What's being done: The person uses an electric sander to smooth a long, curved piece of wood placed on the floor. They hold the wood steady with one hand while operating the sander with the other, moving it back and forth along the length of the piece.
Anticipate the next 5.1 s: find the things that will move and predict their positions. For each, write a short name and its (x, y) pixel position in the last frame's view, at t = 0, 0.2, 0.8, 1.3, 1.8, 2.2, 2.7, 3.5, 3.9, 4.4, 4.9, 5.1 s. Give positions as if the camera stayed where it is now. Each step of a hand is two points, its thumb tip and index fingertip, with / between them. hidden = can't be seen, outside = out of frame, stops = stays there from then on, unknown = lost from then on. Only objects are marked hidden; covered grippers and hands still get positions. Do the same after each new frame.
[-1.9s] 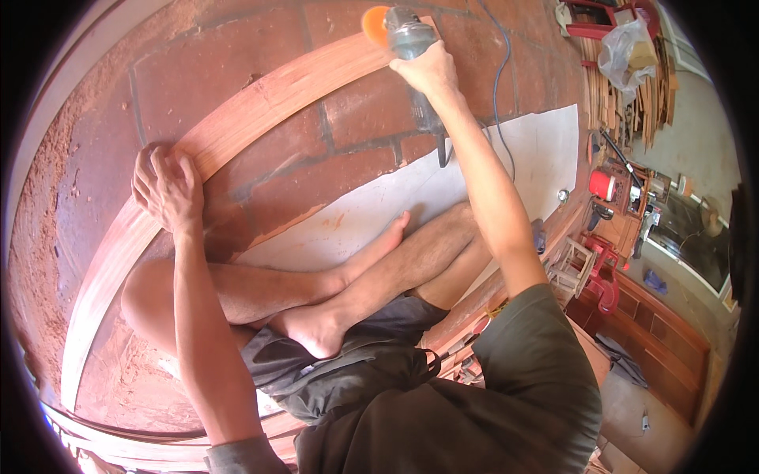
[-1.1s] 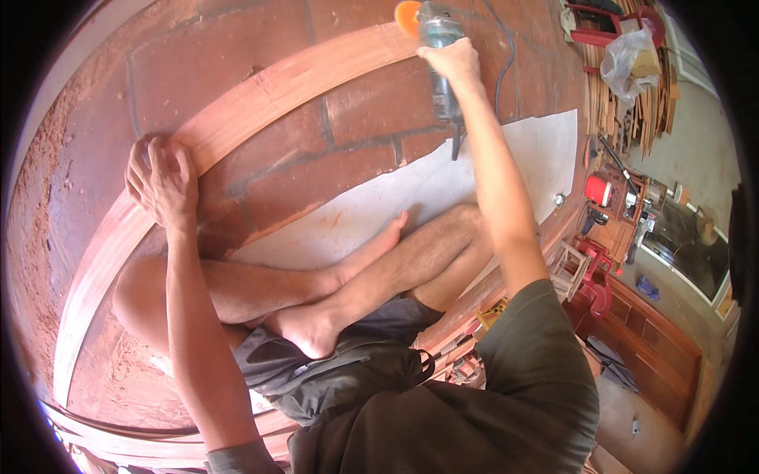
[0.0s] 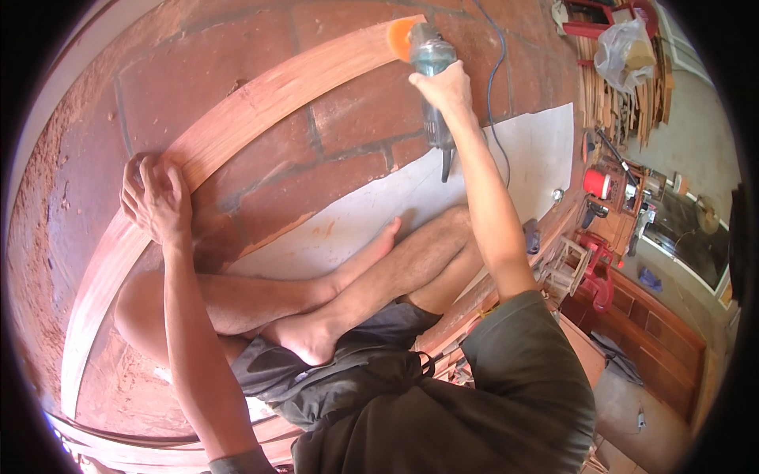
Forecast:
teal electric sander with orange disc: (434, 66) (435, 75) (452, 76) (441, 71) (422, 74) (393, 82) (375, 84) (398, 73) (405, 63) (385, 67) (314, 92) (356, 80)
long curved wooden plank: (208, 145) (205, 146) (209, 141) (199, 151) (198, 151) (196, 153) (195, 153) (201, 155) (200, 153) (196, 157) stops
right hand: (416, 79)/(450, 69) (417, 86)/(454, 70) (430, 81)/(465, 73) (419, 78)/(453, 71) (400, 87)/(437, 73) (378, 100)/(420, 77) (363, 106)/(405, 81) (372, 90)/(417, 75) (376, 76)/(418, 62) (360, 83)/(405, 64) (307, 122)/(346, 82) (337, 104)/(380, 75)

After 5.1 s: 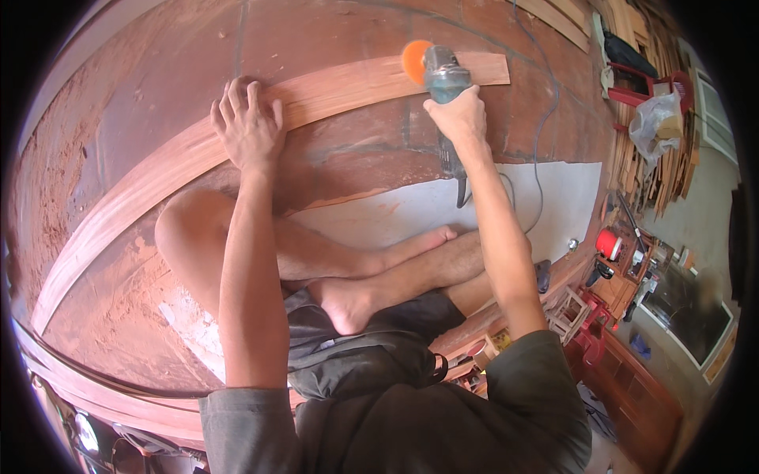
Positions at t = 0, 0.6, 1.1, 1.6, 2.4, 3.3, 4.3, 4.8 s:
teal electric sander with orange disc: (447, 90) (408, 83) (407, 96) (422, 99) (428, 110) (500, 95) (532, 187) (541, 195)
long curved wooden plank: (289, 103) (288, 105) (287, 104) (286, 104) (286, 104) (295, 102) (232, 107) (256, 101)
left hand: (274, 100)/(257, 84) (265, 100)/(254, 89) (265, 100)/(254, 89) (262, 100)/(253, 89) (257, 98)/(246, 87) (256, 99)/(247, 90) (203, 159)/(182, 110) (240, 141)/(231, 92)
right hand: (429, 104)/(465, 92) (394, 104)/(429, 86) (394, 118)/(429, 99) (408, 119)/(444, 102) (422, 130)/(455, 113) (481, 93)/(512, 99) (541, 187)/(528, 176) (557, 196)/(547, 182)

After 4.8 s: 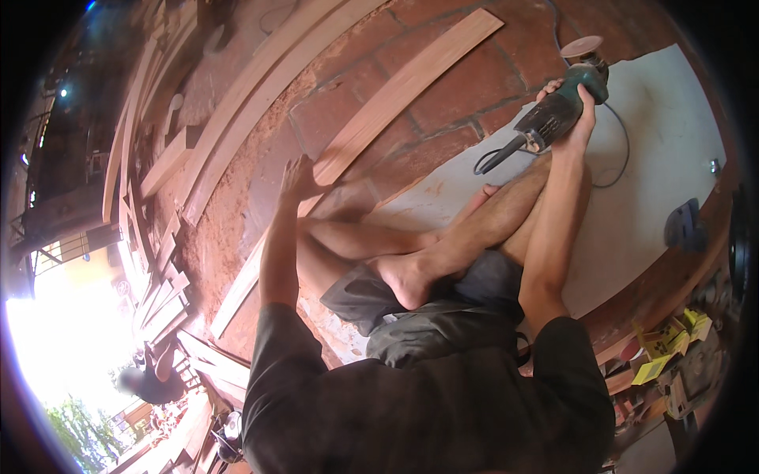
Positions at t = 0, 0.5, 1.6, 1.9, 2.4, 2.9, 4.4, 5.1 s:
teal electric sander with orange disc: (567, 100) (546, 98) (490, 56) (474, 66) (466, 69) (468, 69) (459, 76) (449, 90)
long curved wooden plank: (331, 161) (372, 130) (359, 153) (357, 155) (355, 153) hidden hidden hidden
left hand: (331, 188)/(313, 162) (391, 136)/(369, 108) (351, 155)/(335, 136) (356, 155)/(337, 135) (366, 161)/(341, 134) unknown
right hand: (582, 87)/(562, 83) (542, 82)/(538, 84) (474, 68)/(498, 56) (461, 82)/(480, 64) (455, 84)/(474, 66) (455, 85)/(476, 69) (446, 90)/(470, 73) (445, 107)/(465, 83)

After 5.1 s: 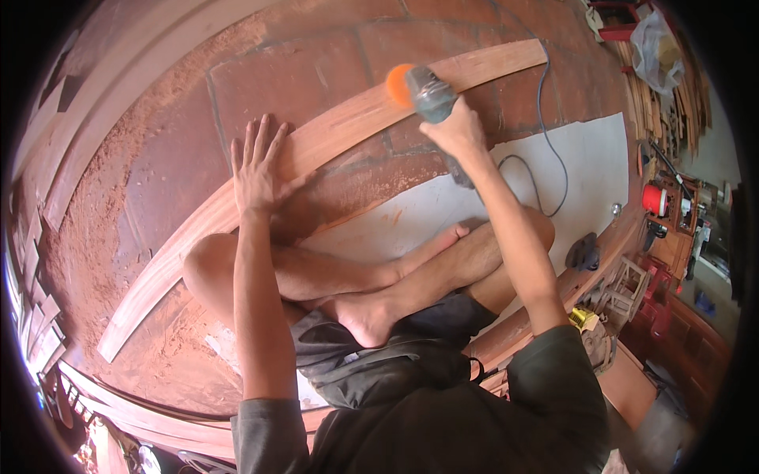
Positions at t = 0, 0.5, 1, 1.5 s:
teal electric sander with orange disc: (435, 107) (469, 109) (471, 117) (483, 113)
right hand: (428, 125)/(453, 105) (456, 121)/(483, 110) (461, 134)/(485, 119) (470, 125)/(495, 114)

